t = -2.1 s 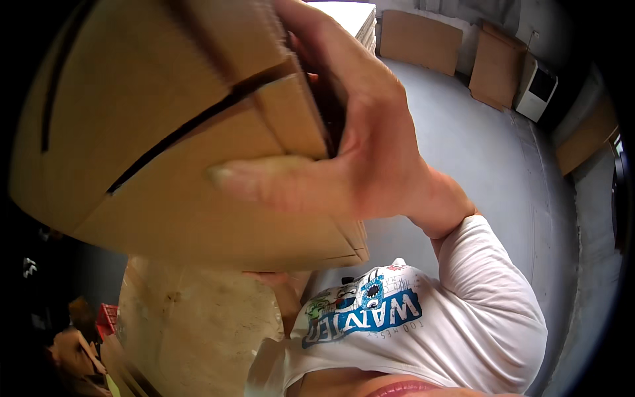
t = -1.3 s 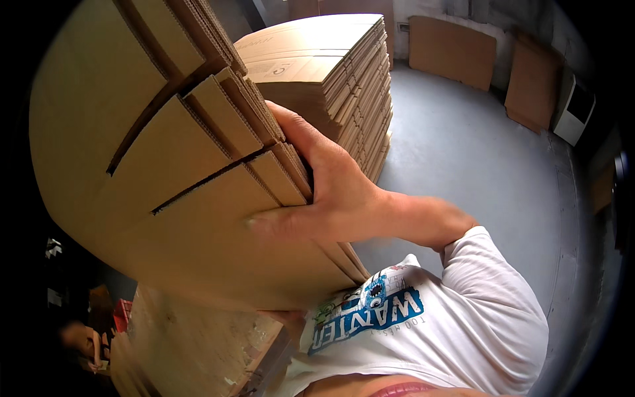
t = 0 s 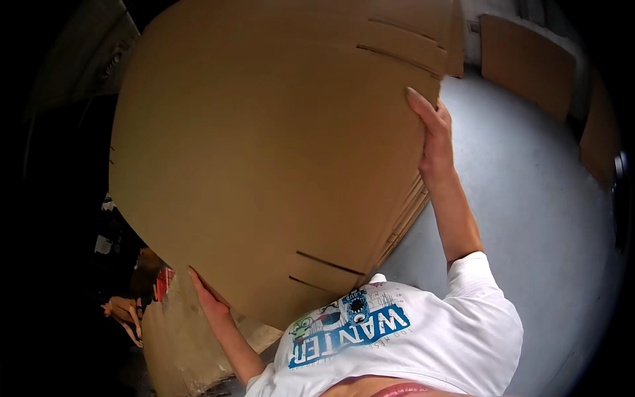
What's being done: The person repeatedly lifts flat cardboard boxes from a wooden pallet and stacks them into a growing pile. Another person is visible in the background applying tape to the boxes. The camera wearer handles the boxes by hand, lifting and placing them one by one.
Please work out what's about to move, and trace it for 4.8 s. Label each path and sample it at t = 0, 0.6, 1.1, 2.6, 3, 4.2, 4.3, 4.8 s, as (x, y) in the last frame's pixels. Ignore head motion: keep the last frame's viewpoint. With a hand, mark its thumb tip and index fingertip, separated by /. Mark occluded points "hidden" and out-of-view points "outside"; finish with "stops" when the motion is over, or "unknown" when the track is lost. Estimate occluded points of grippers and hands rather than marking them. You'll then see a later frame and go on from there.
bundle of flattened cardboard boxes: (273, 149) (272, 126) (307, 129) (298, 94) (303, 97) (311, 113) (319, 114) (339, 85)
left hand: (184, 267)/(198, 253) (194, 171)/(206, 169) (202, 147)/(213, 147) (212, 126)/(220, 130) (208, 131)/(218, 135) (216, 159)/(227, 166) (224, 155)/(232, 165) (263, 129)/(271, 130)
right hand: (410, 90)/(401, 78) (359, 34)/(362, 43) (376, 34)/(376, 38) (364, 21)/(363, 26) (395, 12)/(400, 24) (410, 13)/(412, 20) (420, 12)/(422, 15) (329, 108)/(311, 85)

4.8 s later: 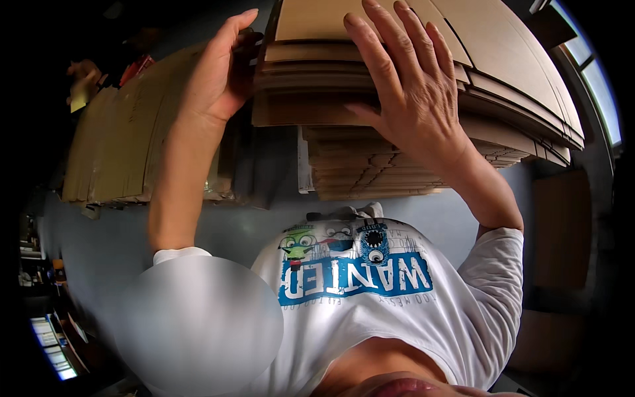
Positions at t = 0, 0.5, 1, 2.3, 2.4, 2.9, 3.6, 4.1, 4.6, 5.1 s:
bundle of flattened cardboard boxes: (427, 50) outside outside (465, 37) (473, 26) (520, 54) (520, 54) (520, 54) outside (389, 7)
left hand: (254, 17)/(274, 24) (357, 77)/(367, 39) outside outside outside (602, 190)/(613, 173) (582, 127)/(570, 110) (575, 69)/(571, 58) (522, 18)/(518, 10) (498, 4)/outside

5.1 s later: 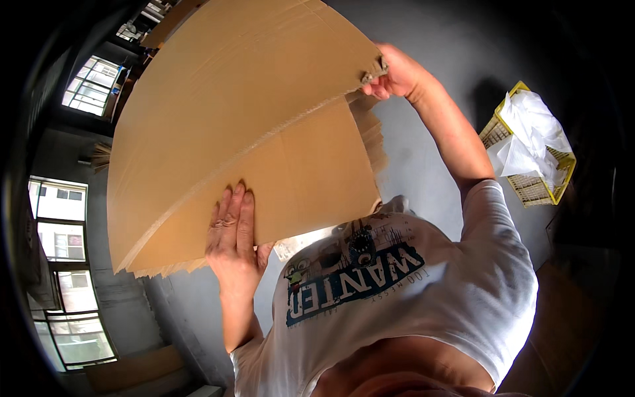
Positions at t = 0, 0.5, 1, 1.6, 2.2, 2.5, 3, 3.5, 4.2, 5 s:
bundle of flattened cardboard boxes: (223, 99) (93, 113) (128, 127) (214, 98) (187, 127) (193, 133) (207, 158) (229, 142) (254, 121) (246, 121)
left hand: (256, 227)/(251, 194) (248, 208)/(249, 174) (269, 84)/(266, 76) (245, 183)/(238, 179) (125, 272)/(132, 269) (130, 266)/(131, 263) (129, 299)/(133, 290) (120, 290)/(120, 277) (120, 300)/(124, 295) (115, 291)/(117, 287)
right hand: (355, 43)/(339, 62) outside outside (362, 26)/(365, 43) (422, 17)/(407, 14) (434, 16)/(422, 13) outside outside (341, 1)/(340, 15) outside

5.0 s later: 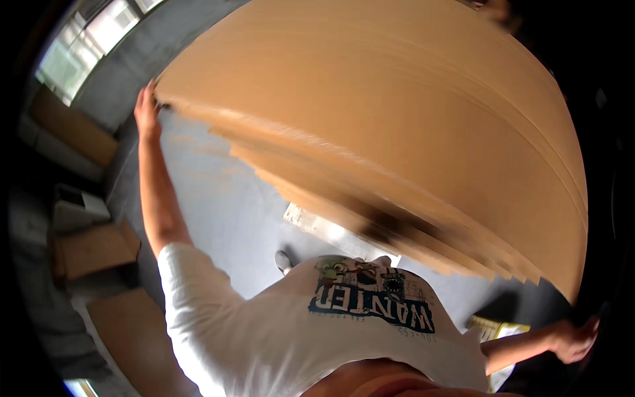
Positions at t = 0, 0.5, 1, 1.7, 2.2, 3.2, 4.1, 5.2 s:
bundle of flattened cardboard boxes: (407, 109) (517, 132) (565, 206) (584, 213) (588, 211) (610, 192) (590, 94) hidden
left hand: (149, 85)/(155, 81) (510, 74)/(478, 38) (488, 140)/(494, 135) (537, 35)/(532, 42) (512, 5)/(515, 11) (504, 10)/(501, 21) (507, 4)/(522, 7) (380, 20)/(379, 22)

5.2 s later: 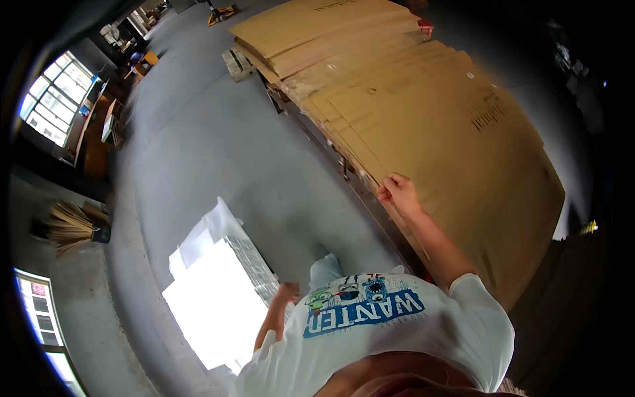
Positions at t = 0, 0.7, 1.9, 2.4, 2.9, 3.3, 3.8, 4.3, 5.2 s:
flat habitat-printed cardboard box: (317, 25) (317, 25) (373, 62) (422, 116) (418, 121) (417, 104) (357, 40) stops
flat habitat-printed cardboard box: hidden hidden (321, 29) (321, 29) (321, 29) (321, 29) (321, 29) (305, 40) (302, 34)
left hand: (297, 284)/(298, 287) (233, 185)/(234, 189) (301, 64)/(296, 68) (332, 101)/(330, 94) (340, 95)/(336, 95) (326, 96)/(321, 94) (267, 20)/(267, 20) (250, 30)/(247, 30) (252, 24)/(249, 25)
right hand: (383, 180)/(379, 185) (282, 52)/(284, 60) (460, 144)/(470, 163) (452, 224)/(465, 246) (457, 219)/(468, 242) (426, 195)/(443, 208) (301, 57)/(310, 56) (292, 55)/(295, 59) (313, 61)/(308, 67)

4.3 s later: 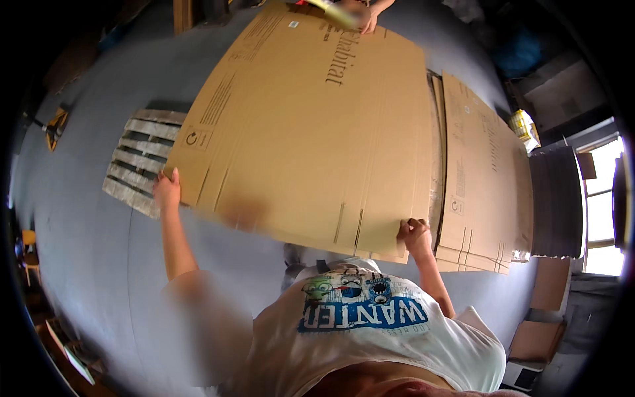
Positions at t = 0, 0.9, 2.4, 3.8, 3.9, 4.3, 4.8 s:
flat habitat-printed cardboard box: (308, 139) (303, 132) (308, 125) (474, 200) (489, 198) (501, 205) (491, 203)
left hand: (177, 170)/(162, 170) (177, 158)/(167, 163) (175, 159)/(170, 165) (335, 184)/(326, 170) (408, 186)/(392, 169) (443, 222)/(438, 219) (385, 191)/(383, 181)
right hand: (405, 223)/(408, 226) (417, 207)/(418, 221) (408, 208)/(411, 217) (542, 231)/(552, 226) (530, 241)/(548, 228) (465, 250)/(468, 234) (461, 250)/(468, 235)

